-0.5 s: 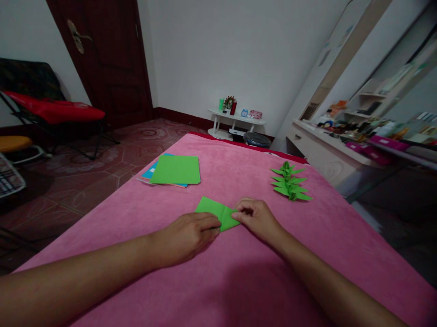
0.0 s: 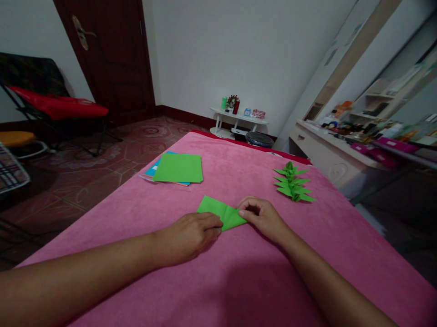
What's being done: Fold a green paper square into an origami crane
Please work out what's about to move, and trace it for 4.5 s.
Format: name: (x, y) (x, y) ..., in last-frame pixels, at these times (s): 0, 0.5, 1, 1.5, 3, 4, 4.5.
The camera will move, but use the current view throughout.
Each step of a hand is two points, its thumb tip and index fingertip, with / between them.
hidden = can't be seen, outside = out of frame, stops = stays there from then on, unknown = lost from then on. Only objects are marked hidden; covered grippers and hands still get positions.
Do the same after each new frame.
folded green origami paper: (221, 213) (219, 212) (220, 212) (220, 212) (229, 216) (231, 218) (238, 177)
left hand: (220, 237)/(224, 236) (219, 237)/(224, 237) (219, 238)/(224, 237) (222, 245)/(229, 235) (226, 230)/(228, 232) (228, 229)/(235, 218) (222, 192)/(217, 177)
right hand: (240, 212)/(241, 215) (235, 208)/(235, 211) (233, 209)/(233, 211) (233, 209)/(232, 210) (231, 233)/(233, 208) (243, 215)/(248, 211) (251, 189)/(254, 195)

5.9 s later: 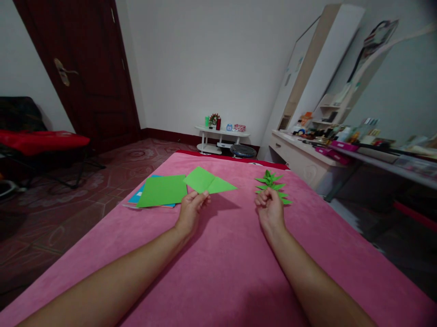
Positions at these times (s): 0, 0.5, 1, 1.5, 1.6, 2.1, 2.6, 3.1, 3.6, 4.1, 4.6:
folded green origami paper: (206, 183) (218, 187) (228, 186) (223, 190) (225, 194) (220, 198) (221, 206) (216, 220) (214, 216) stops
left hand: (210, 195)/(208, 202) (221, 201)/(220, 208) (202, 189)/(202, 201) (222, 205)/(221, 203) (218, 198)/(216, 201) (217, 201)/(206, 203) (215, 202)/(211, 202) (210, 221)/(208, 196) (204, 231)/(216, 232) (203, 231)/(212, 232) (204, 232)/(216, 229)
right hand: (263, 188)/(263, 199) (232, 197)/(230, 204) (242, 197)/(241, 205) (232, 199)/(234, 211) (232, 198)/(233, 208) (236, 196)/(241, 188) (242, 212)/(223, 199) (230, 231)/(221, 236) (225, 219)/(223, 220) (224, 218)/(224, 214) (224, 218)/(223, 214)

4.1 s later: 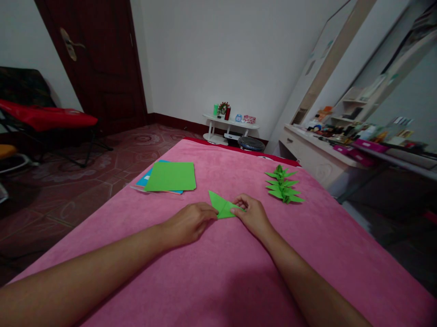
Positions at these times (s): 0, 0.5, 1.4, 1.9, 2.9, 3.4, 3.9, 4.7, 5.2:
folded green origami paper: (223, 206) (222, 206) (222, 207) (222, 207) (223, 206) (223, 207) (225, 206) (243, 175) (242, 178)
left hand: (213, 221)/(222, 223) (213, 221)/(226, 219) (211, 217)/(220, 213) (209, 221)/(226, 222) (215, 224)/(225, 226) (218, 224)/(221, 225) (212, 223)/(222, 224) (242, 185)/(234, 189) (237, 183)/(235, 193)
right hand: (234, 209)/(233, 205) (233, 209)/(232, 205) (232, 208)/(231, 204) (232, 209)/(231, 204) (231, 209)/(230, 203) (229, 207)/(229, 204) (228, 206)/(230, 203) (247, 177)/(253, 178) (244, 176)/(252, 180)

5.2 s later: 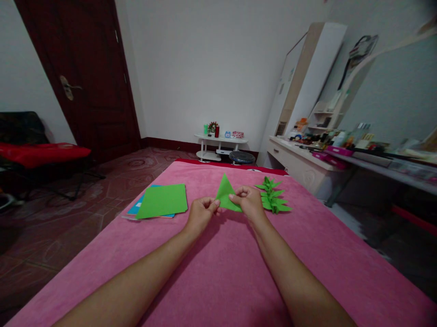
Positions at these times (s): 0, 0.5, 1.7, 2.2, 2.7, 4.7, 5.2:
folded green origami paper: (226, 195) (229, 200) (214, 177) (223, 185) hidden (211, 198) (217, 198)
left hand: (222, 200)/(221, 210) (224, 204)/(218, 213) (214, 187)/(211, 193) (220, 194)/(221, 203) unknown
right hand: (227, 194)/(236, 196) (223, 201)/(228, 189) (217, 193)/(220, 194) (222, 193)/(224, 204) (254, 183)/(249, 189) (213, 198)/(217, 202) (222, 197)/(219, 194)

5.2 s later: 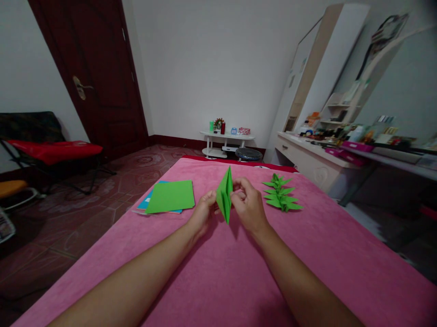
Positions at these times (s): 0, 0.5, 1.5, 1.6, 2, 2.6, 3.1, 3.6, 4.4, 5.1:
folded green origami paper: (225, 194) (225, 212) (234, 199) (236, 199) (237, 205) (234, 206) (234, 204) (233, 200) (229, 205) (233, 208)
right hand: (230, 194)/(228, 191) (235, 204)/(225, 200) (235, 196)/(231, 199) (237, 196)/(235, 199) (240, 201)/(239, 203) (238, 201)/(239, 206) (238, 204)/(238, 207) (238, 205)/(239, 209) (229, 197)/(233, 201) (237, 187)/(239, 198)

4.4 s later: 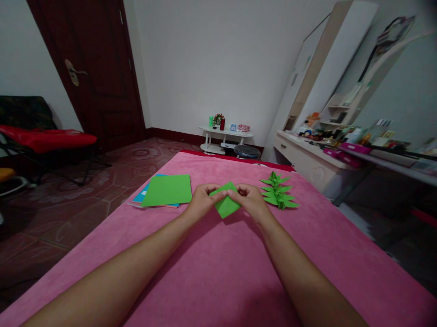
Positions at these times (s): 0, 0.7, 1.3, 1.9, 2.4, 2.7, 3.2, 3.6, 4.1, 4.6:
folded green origami paper: (227, 200) (231, 204) (232, 204) (238, 189) (233, 185) (225, 176) (225, 179) (223, 180) stops
left hand: (230, 193)/(228, 193) (233, 198)/(231, 195) (232, 198)/(231, 196) (233, 197)/(231, 204) (234, 199)/(228, 207) (229, 190)/(226, 200) (230, 194)/(228, 202) (229, 195)/(228, 198) (229, 193)/(227, 197) (229, 193)/(223, 200)
right hand: (228, 192)/(231, 196) (236, 183)/(237, 194) (235, 184)/(236, 195) (245, 179)/(246, 183) (252, 174)/(248, 179) (228, 186)/(229, 192) (231, 187)/(233, 192) (231, 187)/(232, 192) (233, 188)/(233, 196) (240, 185)/(237, 194)

